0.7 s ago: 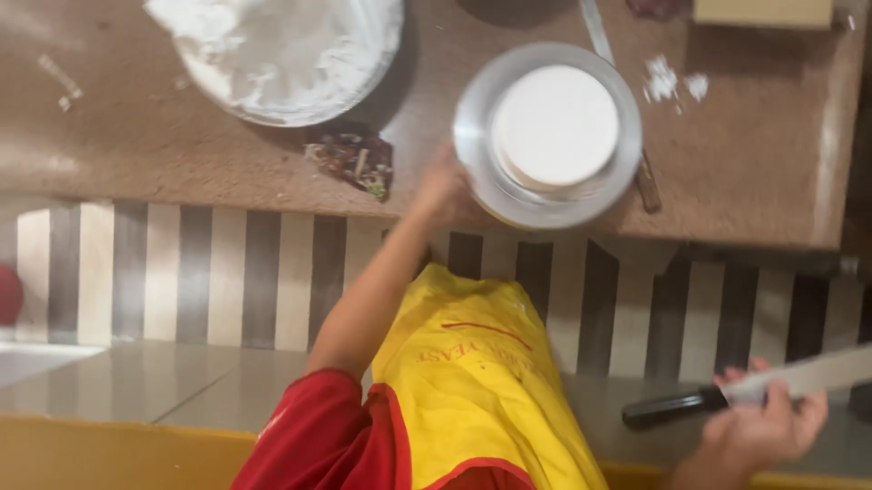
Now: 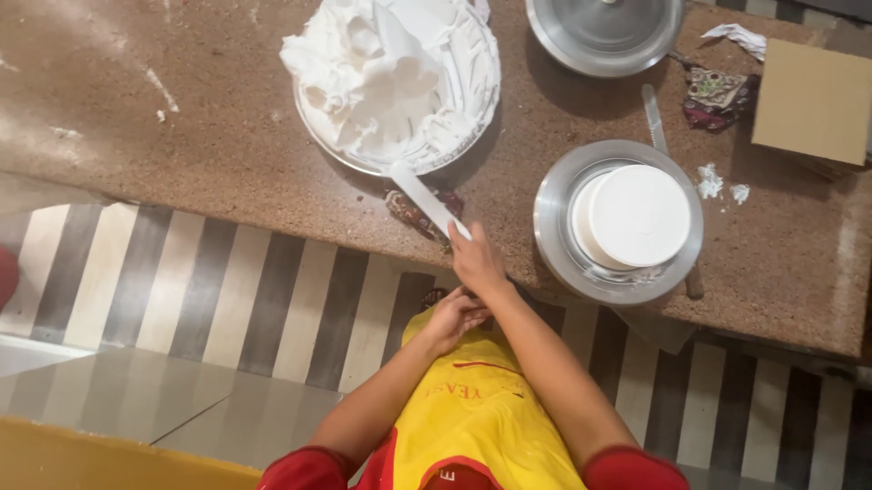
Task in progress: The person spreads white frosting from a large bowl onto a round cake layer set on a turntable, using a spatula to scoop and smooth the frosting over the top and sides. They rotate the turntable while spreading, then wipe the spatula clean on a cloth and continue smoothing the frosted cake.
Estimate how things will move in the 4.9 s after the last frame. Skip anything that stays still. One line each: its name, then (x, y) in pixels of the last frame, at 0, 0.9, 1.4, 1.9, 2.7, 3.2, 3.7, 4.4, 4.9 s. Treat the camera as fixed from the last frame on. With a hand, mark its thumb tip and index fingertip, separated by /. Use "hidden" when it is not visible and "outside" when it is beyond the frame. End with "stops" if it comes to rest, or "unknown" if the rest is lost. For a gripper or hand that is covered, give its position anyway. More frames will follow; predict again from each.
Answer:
black-handled icing spatula: (447, 225) (702, 403) (688, 365) (684, 363) (681, 354) (676, 346) (670, 338) (632, 348) (466, 207)
metal cake turntable: (619, 222) (619, 222) (619, 222) (619, 222) (619, 222) (619, 222) (619, 222) (652, 255) (650, 260)
round white frosted cake: (632, 218) (632, 218) (632, 218) (632, 218) (632, 218) (632, 218) (632, 218) (673, 253) (668, 256)
left hand: (473, 300)/(479, 283) (627, 385)/(631, 381) (647, 397)/(690, 363) (645, 393)/(685, 358) (642, 385)/(678, 351) (638, 375)/(673, 342) (633, 369)/(663, 333) (576, 294)/(568, 260) (494, 299)/(502, 289)
right hand: (453, 245)/(447, 222) (705, 413)/(713, 397) (685, 373)/(683, 357) (683, 367)/(679, 351) (681, 359)/(679, 342) (675, 353)/(674, 336) (669, 345)/(669, 330) (649, 377)/(633, 352) (468, 235)/(469, 212)

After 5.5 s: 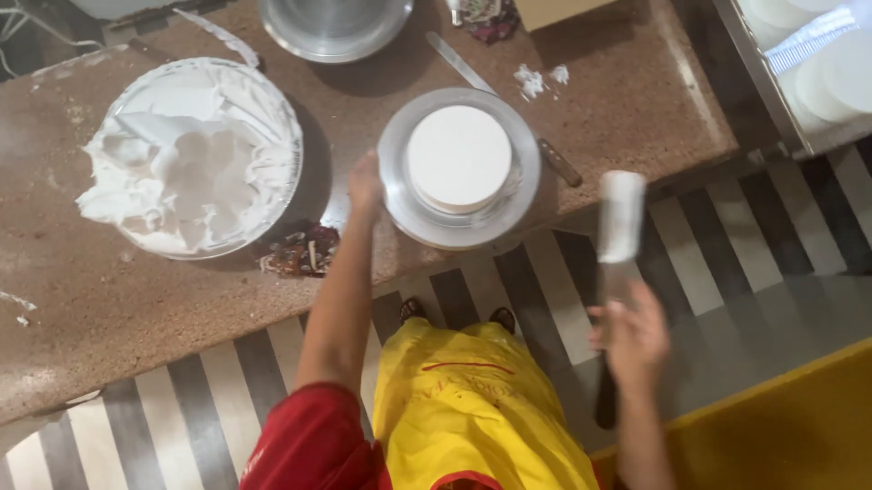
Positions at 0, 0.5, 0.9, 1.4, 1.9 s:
black-handled icing spatula: (614, 297) (719, 345) (571, 288) (563, 287) (561, 289)
left hand: (369, 154)/(380, 161) (503, 310)/(505, 308) (533, 297)/(538, 258) (527, 298)/(536, 267) (490, 287)/(491, 261)
right hand: (616, 307)/(631, 285) (723, 328)/(715, 302) (557, 286)/(550, 271) (549, 286)/(542, 272) (544, 291)/(540, 270)

